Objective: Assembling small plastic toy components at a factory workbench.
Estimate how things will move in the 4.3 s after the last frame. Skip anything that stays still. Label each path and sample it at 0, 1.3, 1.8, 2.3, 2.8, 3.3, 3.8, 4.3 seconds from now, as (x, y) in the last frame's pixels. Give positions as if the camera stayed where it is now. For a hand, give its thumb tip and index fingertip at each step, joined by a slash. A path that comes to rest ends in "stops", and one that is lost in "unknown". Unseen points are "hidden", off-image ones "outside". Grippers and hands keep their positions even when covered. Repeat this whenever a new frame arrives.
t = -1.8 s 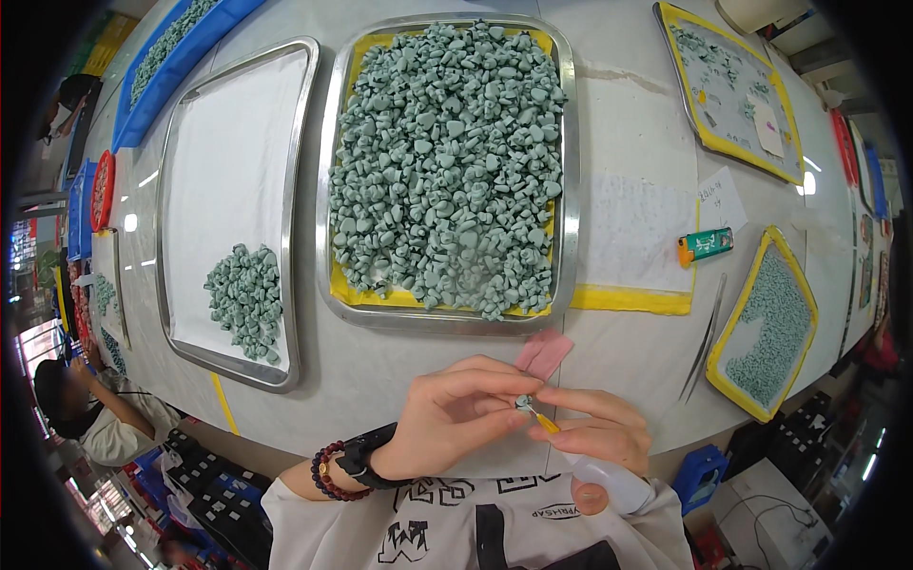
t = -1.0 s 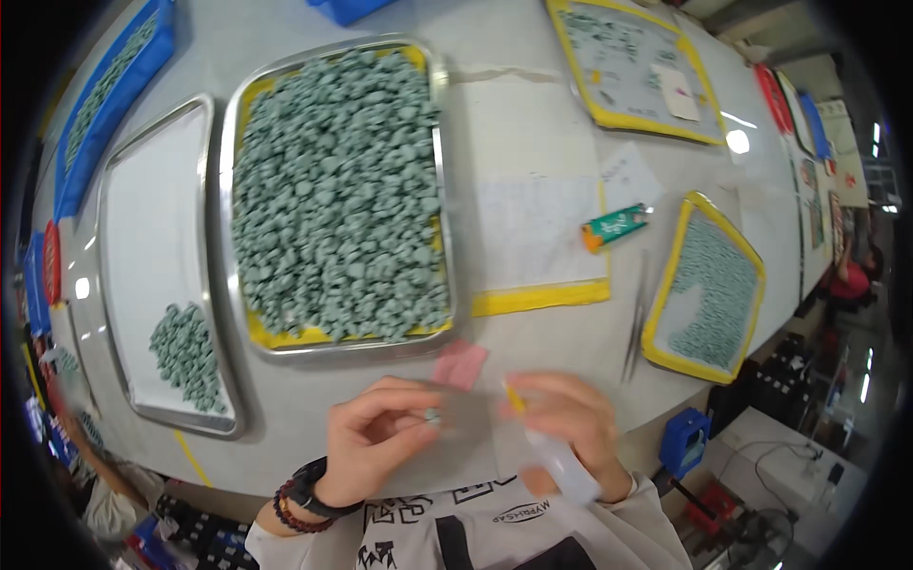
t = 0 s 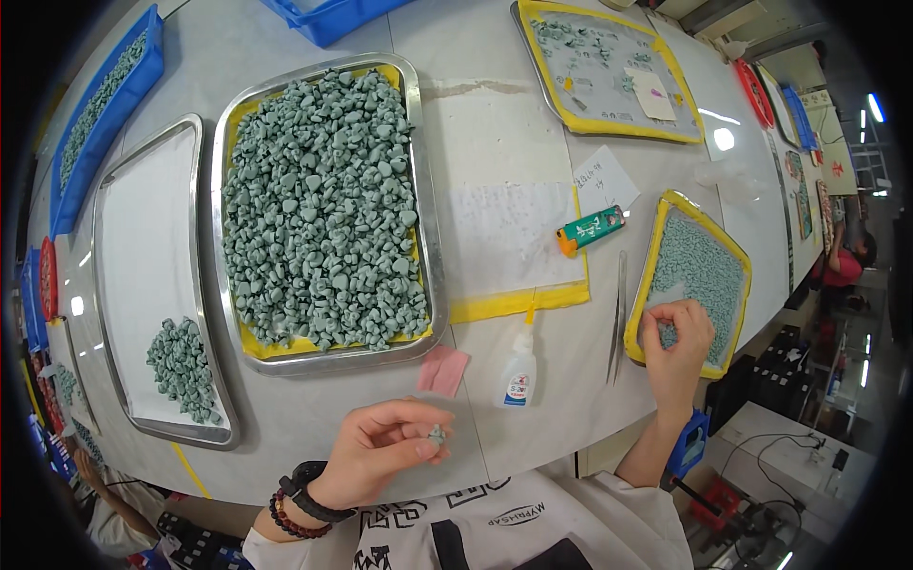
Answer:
small green plastic toy piece: (438, 435) (451, 444) (464, 451) (456, 456) (456, 452) (456, 448) (454, 451) (459, 456)
left hand: (431, 446)/(442, 420) (439, 456)/(446, 431) (439, 461)/(453, 449) (443, 462)/(455, 444) (437, 454)/(456, 441) (440, 456)/(449, 440) (440, 460)/(447, 445) (442, 465)/(449, 455)
right hand: (655, 321)/(659, 318) (464, 446)/(473, 438) (460, 458)/(481, 442) (463, 460)/(476, 448) (472, 451)/(474, 448) (470, 448)/(472, 445) (470, 452)/(471, 443) (468, 455)/(472, 448)

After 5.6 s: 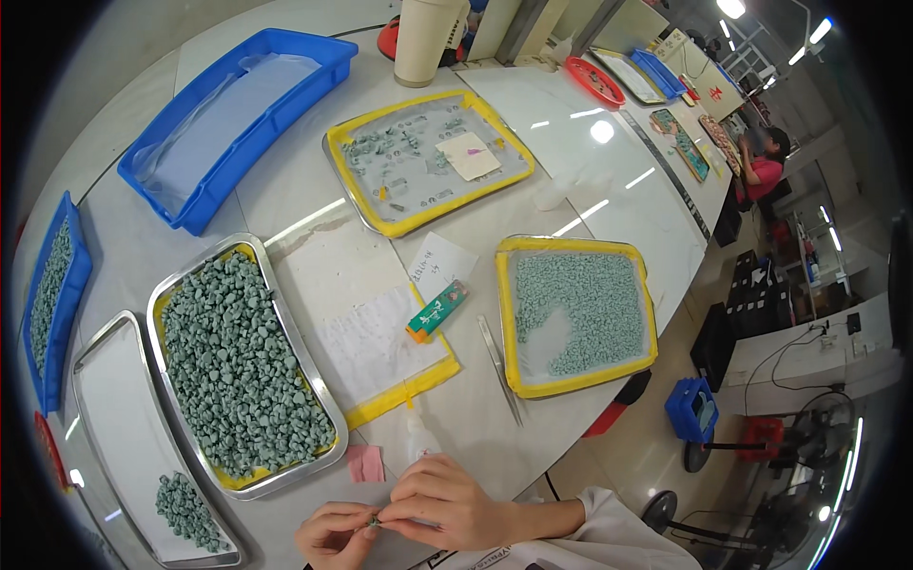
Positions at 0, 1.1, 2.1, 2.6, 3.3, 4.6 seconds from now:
glue bottle with yellow nozzle: (421, 440) (421, 440) (463, 468) (473, 526) (423, 535) (396, 541)
small green plastic toy piece: (374, 523) (384, 507) hidden hidden hidden hidden
small green plastic toy piece: hidden hidden hidden (361, 537) (378, 516) (361, 513)
left hand: (376, 527)/(368, 515) (379, 520)/(375, 506) (255, 468)/(246, 461) (348, 538)/(341, 531) (378, 521)/(377, 504) (359, 515)/(367, 497)
right hand: (393, 521)/(390, 512) (402, 509)/(391, 505) (438, 488)/(438, 445) (432, 540)/(435, 499) (394, 522)/(379, 510) (387, 525)/(365, 517)

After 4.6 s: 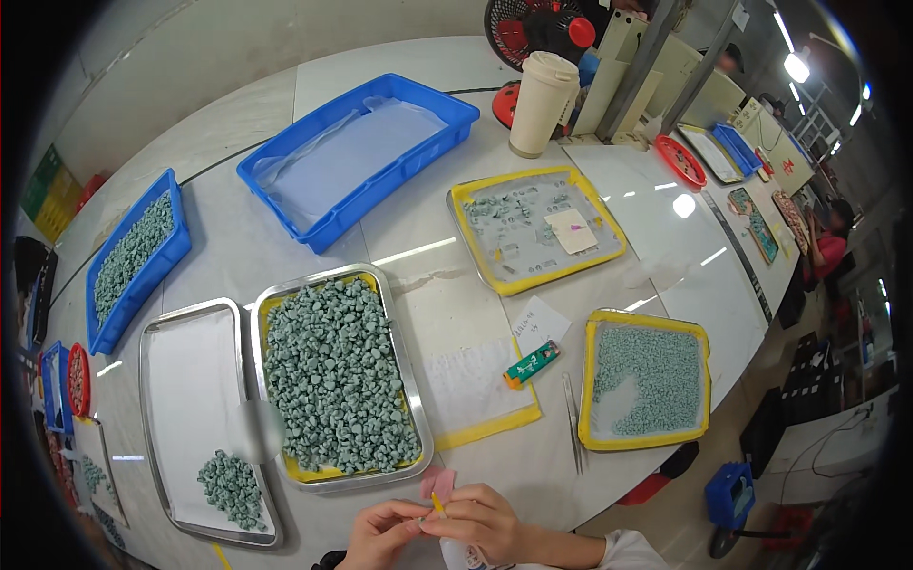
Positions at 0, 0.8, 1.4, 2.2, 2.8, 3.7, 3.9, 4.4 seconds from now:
glue bottle with yellow nozzle: (452, 549) (460, 551) (493, 542) (486, 533) (487, 532) (485, 499) (486, 466) (486, 466)
right hand: (445, 535)/(430, 524) (443, 545)/(437, 528) outside/(463, 526) (508, 558)/(459, 527) (498, 559)/(459, 526) (483, 489)/(484, 474) (569, 442)/(569, 435) (612, 406)/(614, 402)

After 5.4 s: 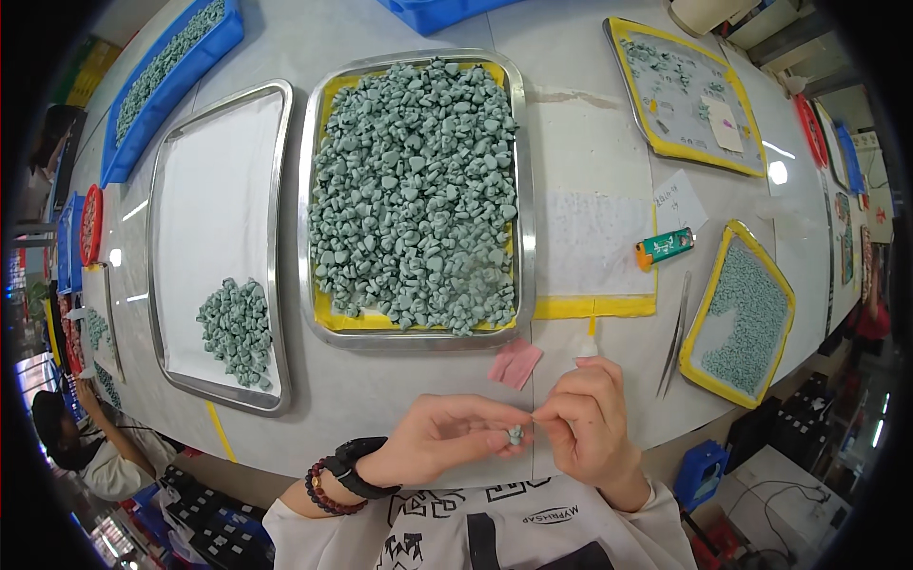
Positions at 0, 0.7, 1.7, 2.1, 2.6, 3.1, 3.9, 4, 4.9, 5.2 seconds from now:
glue bottle with yellow nozzle: (589, 351) (589, 351) (589, 351) (589, 351) (589, 351) (589, 351) (589, 351) (589, 351) (640, 475) (620, 461)
small green plastic toy piece: (515, 435) (497, 412) (494, 402) (495, 416) (496, 424) (482, 414) (475, 437) (434, 443) hidden hidden
left hand: (497, 433)/(518, 417) (478, 415)/(496, 393) (485, 416)/(496, 391) (483, 422)/(495, 402) (488, 433)/(500, 416) (465, 428)/(476, 402) (458, 445)/(459, 429) (418, 442)/(415, 431) (375, 342)/(371, 331) (359, 316)/(352, 294)
right hand: (544, 414)/(552, 412) (550, 338)/(547, 328) (533, 433)/(508, 413) (529, 435)/(521, 418) (520, 432)/(519, 422) (501, 537)/(517, 527) (604, 417)/(610, 390) (608, 402)/(624, 359) (586, 482)/(633, 430) (561, 465)/(601, 418)

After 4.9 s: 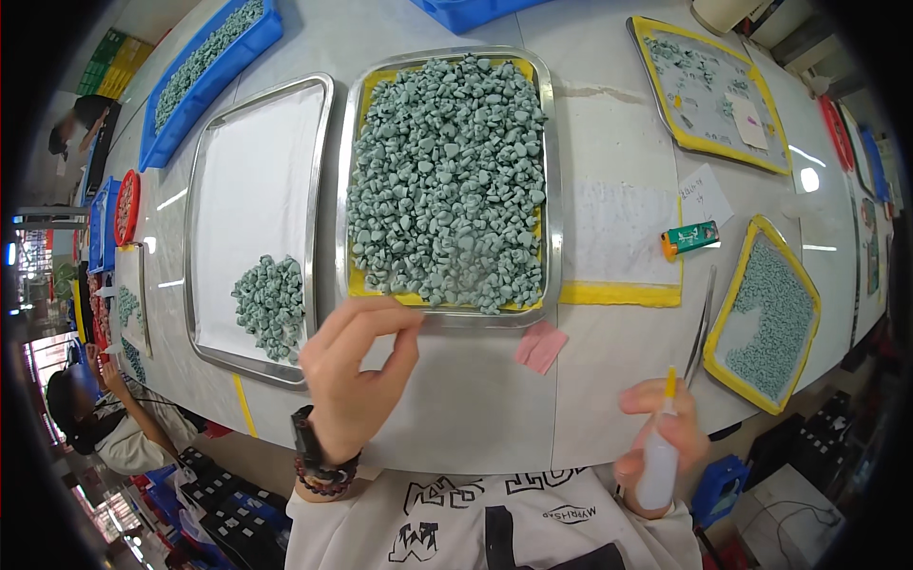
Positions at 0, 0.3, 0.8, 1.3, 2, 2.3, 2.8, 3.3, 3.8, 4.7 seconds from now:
glue bottle with yellow nozzle: (658, 462) (639, 445) (643, 436) (578, 461) (579, 454) (603, 463) (600, 459) (600, 458) (620, 466) (599, 357)
small green plastic toy piece: hidden hidden (385, 275) (528, 402) (528, 402) (517, 390) (522, 400) (524, 400) (523, 399) (512, 398)
left hand: (406, 317)/(403, 304) (393, 294)/(387, 271) (401, 303)/(400, 275) (512, 408)/(533, 386) (517, 407)/(539, 387) (505, 397)/(529, 379) (511, 413)/(526, 381) (513, 414)/(527, 381) (513, 415)/(524, 382) (507, 406)/(513, 382)
right hand: (604, 468)/(654, 416) (580, 448)/(622, 400) (592, 438)/(635, 386) (525, 425)/(557, 416) (527, 427)/(567, 409) (581, 512)/(578, 428) (602, 492)/(560, 421) (593, 482)/(556, 420) (597, 465)/(584, 418) (742, 328)/(748, 326)

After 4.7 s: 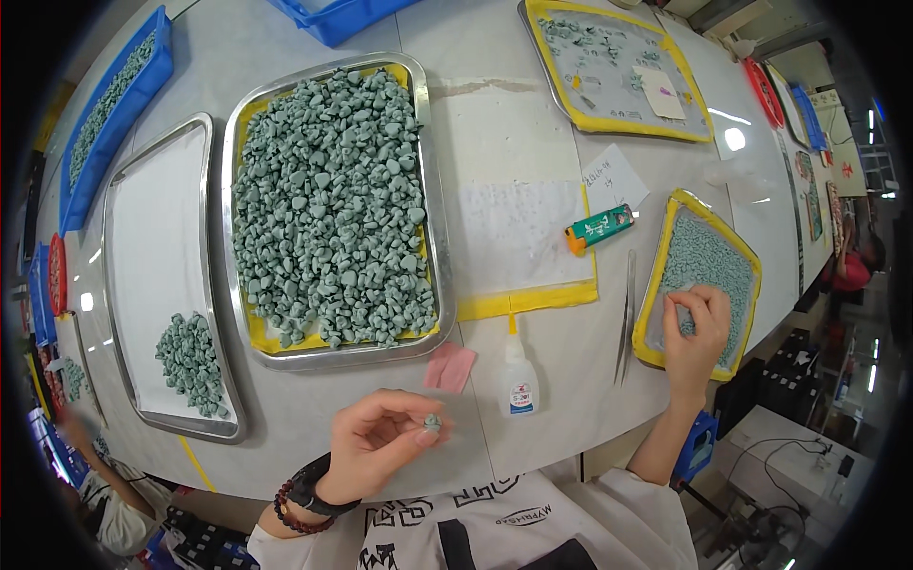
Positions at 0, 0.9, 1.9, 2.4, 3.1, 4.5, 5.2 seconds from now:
glue bottle with yellow nozzle: (519, 378) (519, 378) (519, 378) (519, 378) (519, 378) (536, 407) (542, 495)
small green plastic toy piece: (432, 423) (458, 432) (441, 424) (456, 440) (451, 441) hidden hidden
left hand: (428, 432)/(430, 406) (452, 446)/(459, 418) (433, 434)/(442, 401) (450, 454)/(461, 423) (439, 452)/(451, 426) (284, 346)/(287, 324) (423, 421)/(437, 400)
right hand: (675, 306)/(681, 303) (485, 434)/(479, 427) (479, 454)/(477, 451) (477, 443)/(469, 436) (480, 448)/(473, 434) (510, 427)/(523, 378) (535, 537)/(507, 453)

